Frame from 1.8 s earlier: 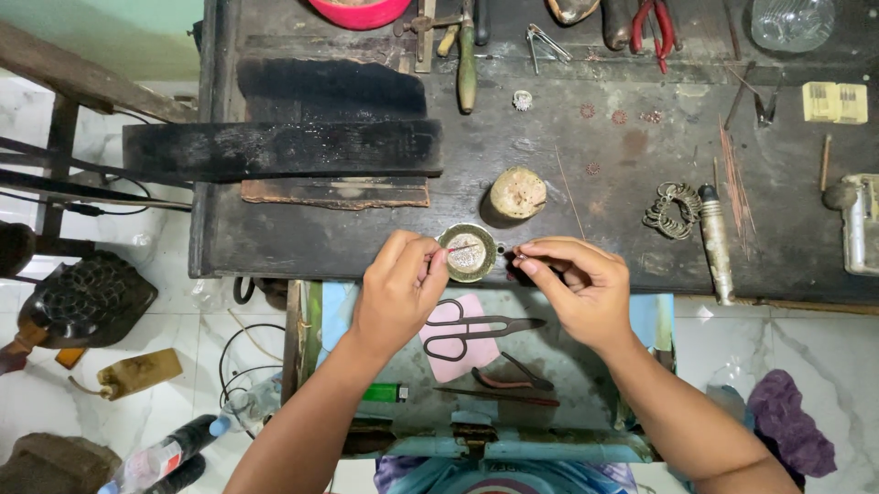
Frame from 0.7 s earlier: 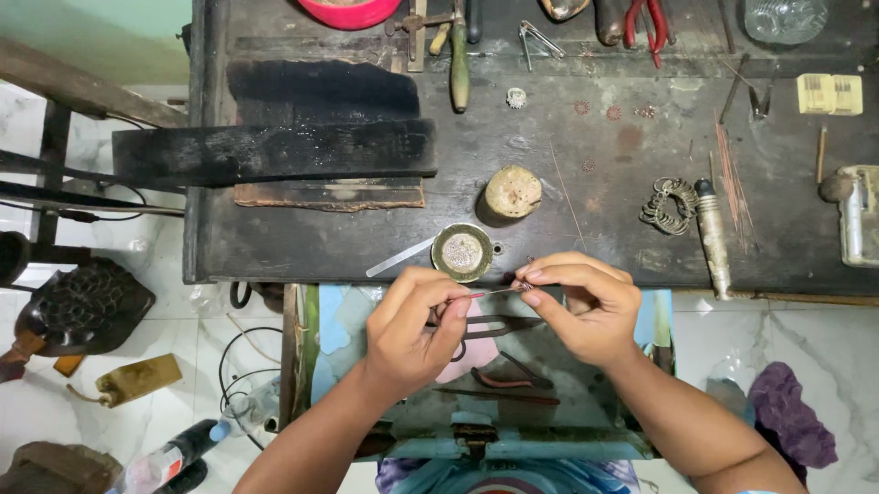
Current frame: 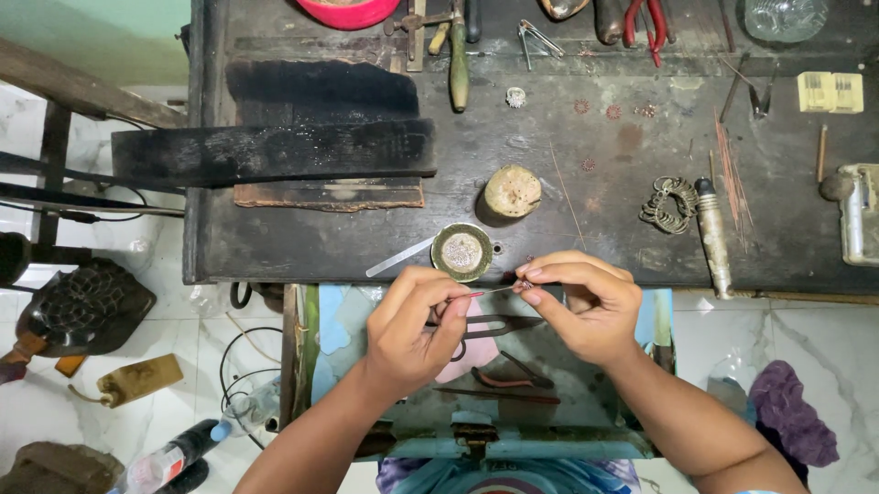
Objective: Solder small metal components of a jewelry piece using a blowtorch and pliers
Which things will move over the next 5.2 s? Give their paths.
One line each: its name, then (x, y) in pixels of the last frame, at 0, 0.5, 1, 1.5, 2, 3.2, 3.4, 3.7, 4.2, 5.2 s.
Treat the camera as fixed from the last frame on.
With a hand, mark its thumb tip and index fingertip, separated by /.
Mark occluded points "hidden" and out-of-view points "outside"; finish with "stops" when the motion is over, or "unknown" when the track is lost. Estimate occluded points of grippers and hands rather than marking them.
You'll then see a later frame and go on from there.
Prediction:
small copper jewelry setting: (519, 284) (520, 284) (521, 284) (524, 279) (522, 236) (401, 138) stops
thin red-handled solder pick: (483, 292) (485, 292) (485, 293) hidden hidden (446, 262) (443, 267) (452, 260) stops
light blue workbench drawer: (481, 373) (481, 373) (481, 373) (481, 373) (481, 373) (481, 373) (481, 373) (481, 373) (481, 342) (490, 312)
left hand: (463, 295)/(466, 294) (463, 298)/(466, 294) (462, 297)/(466, 293) (443, 279)/(447, 281) (458, 286)/(448, 264) (476, 312)/(468, 287) (469, 315)/(464, 289) (254, 328)/(245, 315) (200, 208)/(185, 161) (272, 410)/(302, 388)
right hand: (519, 292)/(527, 281) (519, 290)/(528, 280) (519, 289)/(527, 280) (520, 288)/(529, 280) (527, 241)/(528, 211) (404, 147)/(395, 138) (405, 156)/(394, 136) (415, 396)/(417, 394) (431, 424)/(425, 388) (353, 401)/(326, 363)

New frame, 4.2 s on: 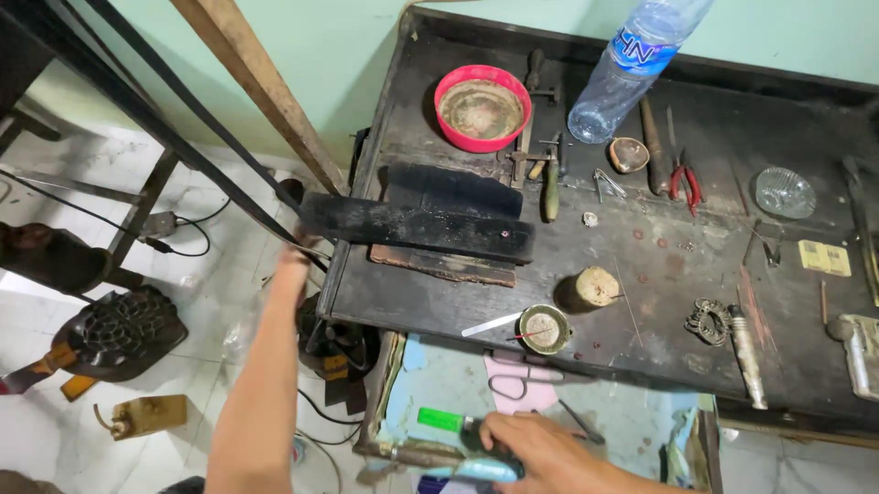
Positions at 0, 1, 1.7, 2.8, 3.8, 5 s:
metal blowtorch with hose: hidden (417, 420) (558, 362) (542, 365) (523, 370) (530, 356)
green lighter: (444, 420) (444, 420) (497, 363) (520, 332) (501, 327) (466, 392)
light blue workbench drawer: (540, 416) (541, 394) stops
left hand: (303, 258)/(303, 220) (391, 431)/(411, 418) (506, 352)/(507, 359) (510, 305)/(529, 341) (494, 300)/(513, 337) (482, 379)/(463, 374)
right hand: (492, 487)/(489, 450) (441, 442)/(411, 407) (544, 455)/(571, 399) (520, 458)/(554, 394) (500, 469)/(535, 393) (507, 441)/(545, 364)

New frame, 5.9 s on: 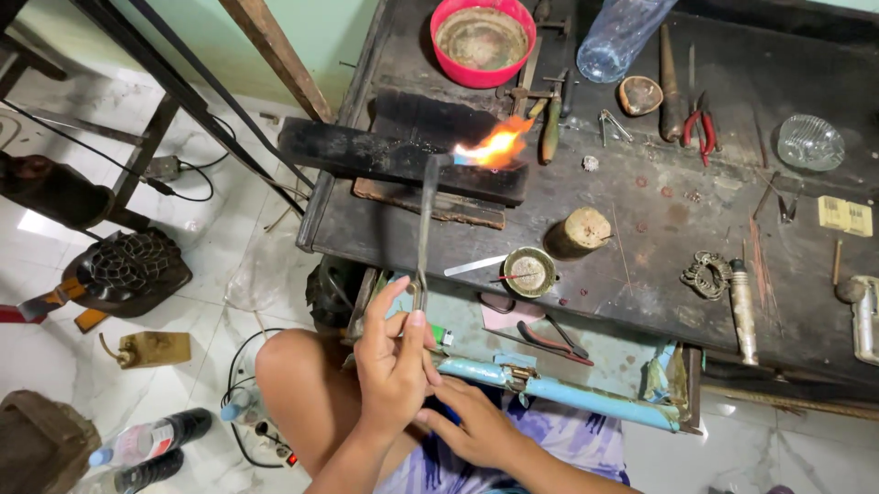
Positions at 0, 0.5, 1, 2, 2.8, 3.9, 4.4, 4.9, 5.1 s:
metal blowtorch with hose: (423, 261) (420, 265) (420, 265) (427, 271) (425, 266) (439, 273) (452, 276) (432, 266) (440, 270)
left hand: (416, 319)/(408, 284) (415, 322)/(408, 287) (416, 318)/(409, 286) (420, 319)/(415, 287) (419, 318)/(413, 286) (430, 331)/(426, 299) (439, 330)/(437, 298) (421, 317)/(419, 285) (427, 323)/(427, 289)
right hand: (419, 417)/(415, 400) (428, 421)/(426, 417) (432, 421)/(426, 405) (438, 427)/(437, 405) (436, 423)/(436, 403) (437, 427)/(438, 410) (435, 427)/(438, 405) (425, 431)/(428, 415) (425, 432)/(428, 414)

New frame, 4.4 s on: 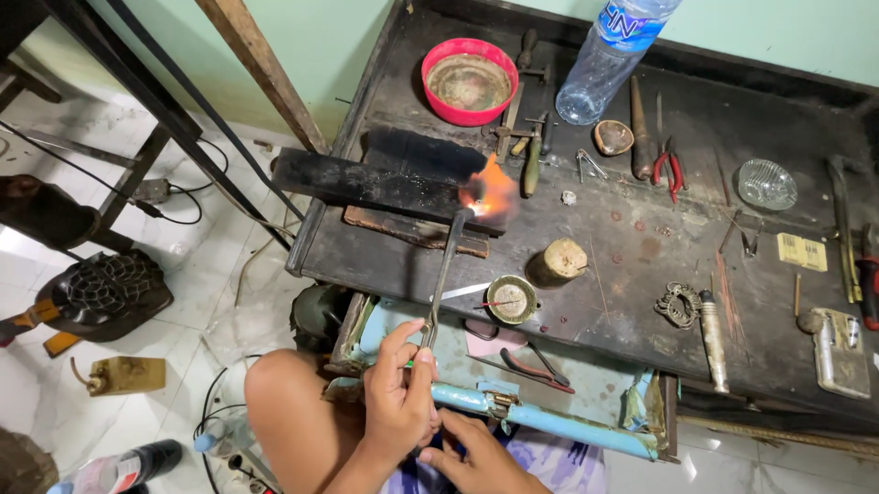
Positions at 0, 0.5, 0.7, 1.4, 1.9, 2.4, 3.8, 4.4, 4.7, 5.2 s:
metal blowtorch with hose: (437, 302) (417, 292) (425, 296) (411, 292) (411, 294) (416, 294) (411, 287) stops
left hand: (423, 354)/(421, 323) (406, 341)/(404, 310) (411, 347)/(412, 313) (404, 345)/(400, 313) (403, 345)/(400, 315) (406, 343)/(404, 314) (402, 330)/(400, 303) (402, 330)/(401, 299) (401, 331)/(401, 301) (407, 326)/(405, 297)

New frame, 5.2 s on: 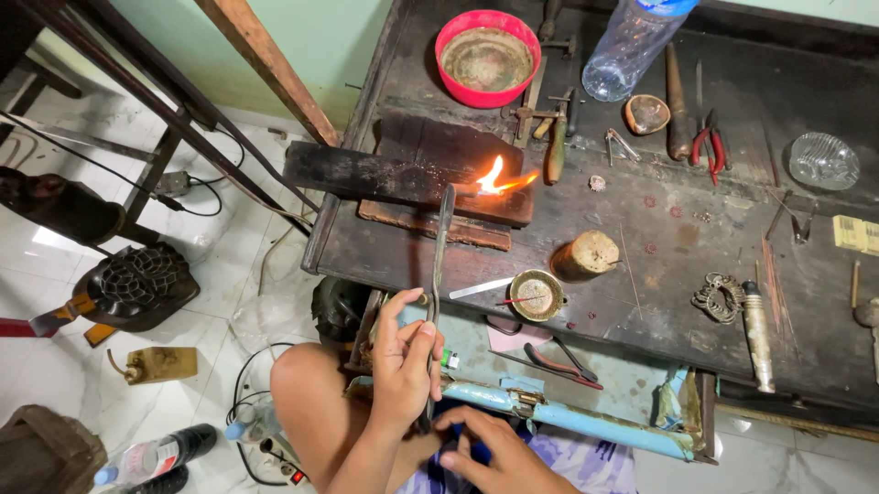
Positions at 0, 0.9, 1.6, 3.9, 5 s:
steel tweezers: (481, 287) (481, 287) (481, 287) (481, 287) (501, 281)
metal blowtorch with hose: (435, 279) (355, 288) (262, 138) hidden hidden
light blue workbench drawer: (532, 364) (532, 364) (532, 364) (532, 364) (535, 411)
left hand: (426, 324)/(424, 293) (358, 337)/(342, 299) (246, 172)/(256, 165) (745, 449)/(739, 438) (483, 289)/(482, 288)
right hand: (438, 456)/(437, 430) (610, 418)/(606, 424) (580, 421)/(590, 410) (559, 440)/(549, 416) outside/(559, 449)

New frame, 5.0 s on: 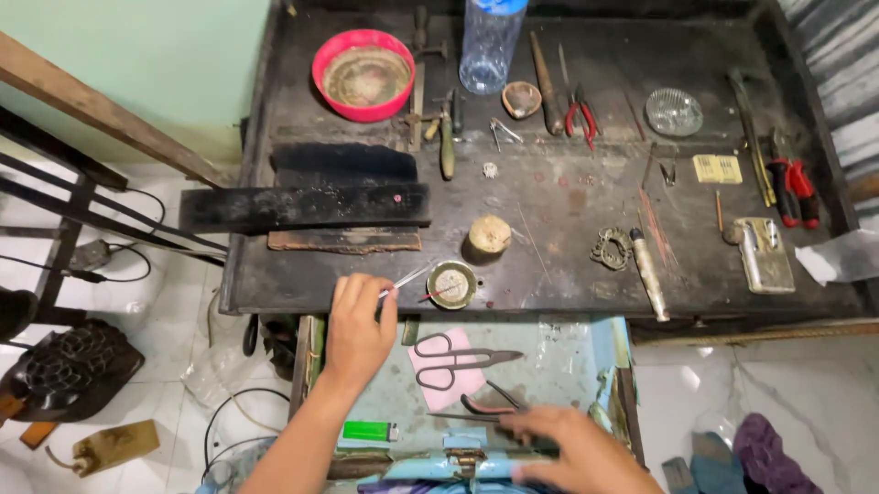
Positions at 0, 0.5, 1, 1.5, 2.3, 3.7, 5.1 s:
black metal scissors: (463, 360) (463, 360) (463, 357) (436, 359) (491, 328) stops
tiny copper wire ring: (489, 305) (488, 304) (535, 238) (479, 285) (534, 281) (533, 304) (534, 292)
left hand: (391, 291)/(390, 290) (427, 332)/(427, 337) (437, 369)/(435, 354) (407, 375)/(418, 363) (473, 371)/(473, 361) (462, 360)/(460, 356) (466, 364)/(463, 359)
right hand: (508, 464)/(497, 420) (492, 308)/(490, 301) (541, 253)/(538, 241) (485, 294)/(479, 286) (540, 287)/(540, 277) (538, 310)/(540, 305) (537, 300)/(543, 295)

